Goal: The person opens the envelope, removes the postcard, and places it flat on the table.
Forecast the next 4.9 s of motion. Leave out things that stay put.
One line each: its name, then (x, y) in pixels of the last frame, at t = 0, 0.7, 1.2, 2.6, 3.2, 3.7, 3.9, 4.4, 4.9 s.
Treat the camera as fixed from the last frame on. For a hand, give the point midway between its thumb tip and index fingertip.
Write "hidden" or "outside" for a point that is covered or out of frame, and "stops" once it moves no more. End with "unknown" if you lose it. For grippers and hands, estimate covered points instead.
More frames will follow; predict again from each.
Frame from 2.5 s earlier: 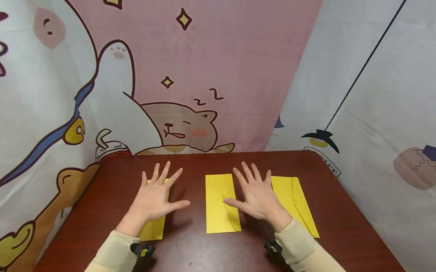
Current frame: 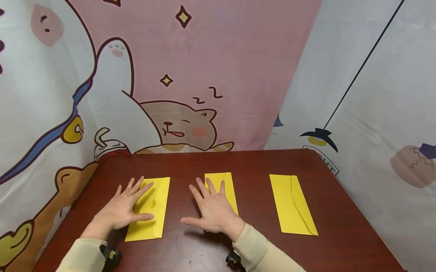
yellow envelope: (149, 208) (149, 208) (149, 208) (140, 205) (139, 207) (139, 205) (137, 205) (142, 206) (146, 203)
right hand: (191, 202) (170, 217) (162, 221) (158, 225) (157, 229) (164, 226) (165, 225) (167, 221) (173, 213)

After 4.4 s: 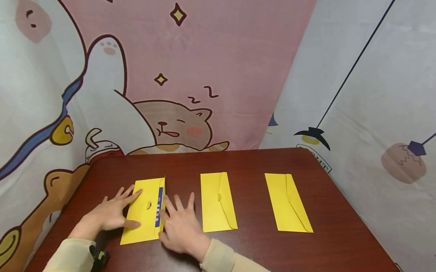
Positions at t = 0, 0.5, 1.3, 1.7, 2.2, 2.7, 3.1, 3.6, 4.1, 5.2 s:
right hand: (163, 223) (169, 215) stops

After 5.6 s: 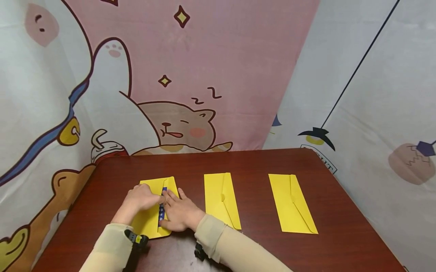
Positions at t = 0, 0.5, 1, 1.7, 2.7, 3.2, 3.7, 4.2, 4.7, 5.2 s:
blue postcard: (162, 209) (162, 209) hidden hidden hidden (168, 206) (167, 205) stops

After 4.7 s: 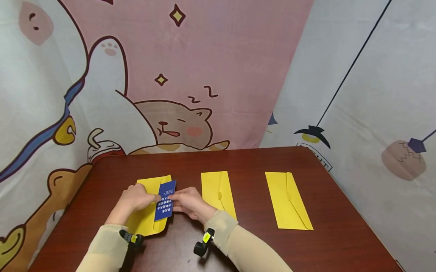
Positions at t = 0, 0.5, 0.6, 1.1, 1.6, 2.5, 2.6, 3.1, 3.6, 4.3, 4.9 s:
blue postcard: (166, 201) (164, 201) (165, 201) (165, 201) (167, 201) (175, 200) (177, 200) (183, 199) (186, 197) stops
right hand: (172, 197) (174, 200) (175, 201) (177, 201) (180, 201) (188, 200) (189, 199) (192, 197) (196, 196) (199, 196) (198, 199)

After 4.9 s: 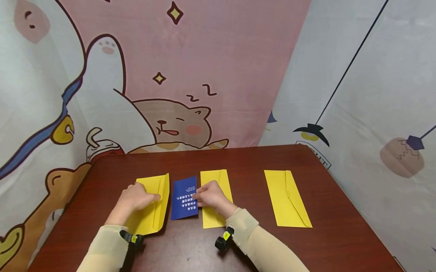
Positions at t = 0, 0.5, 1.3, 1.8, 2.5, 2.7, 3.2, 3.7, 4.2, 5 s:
blue postcard: (185, 198) (186, 200) (198, 193) stops
yellow envelope: (222, 189) (222, 189) (222, 189) (222, 189) (228, 198) (227, 198) (227, 199) (231, 200) (232, 199) (239, 197)
left hand: (155, 195) (155, 195) (155, 194) (177, 182) (217, 200) stops
right hand: (197, 197) (197, 202) (215, 192) (222, 187) (220, 198) (221, 198) (225, 196) (232, 193) (239, 195) (241, 197)

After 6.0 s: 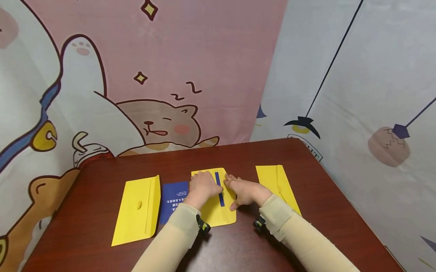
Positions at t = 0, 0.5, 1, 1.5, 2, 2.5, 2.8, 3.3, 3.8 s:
right hand: (231, 196) (231, 195) (227, 194) (222, 194) (222, 193) (221, 194) (221, 194) (222, 195) (227, 195)

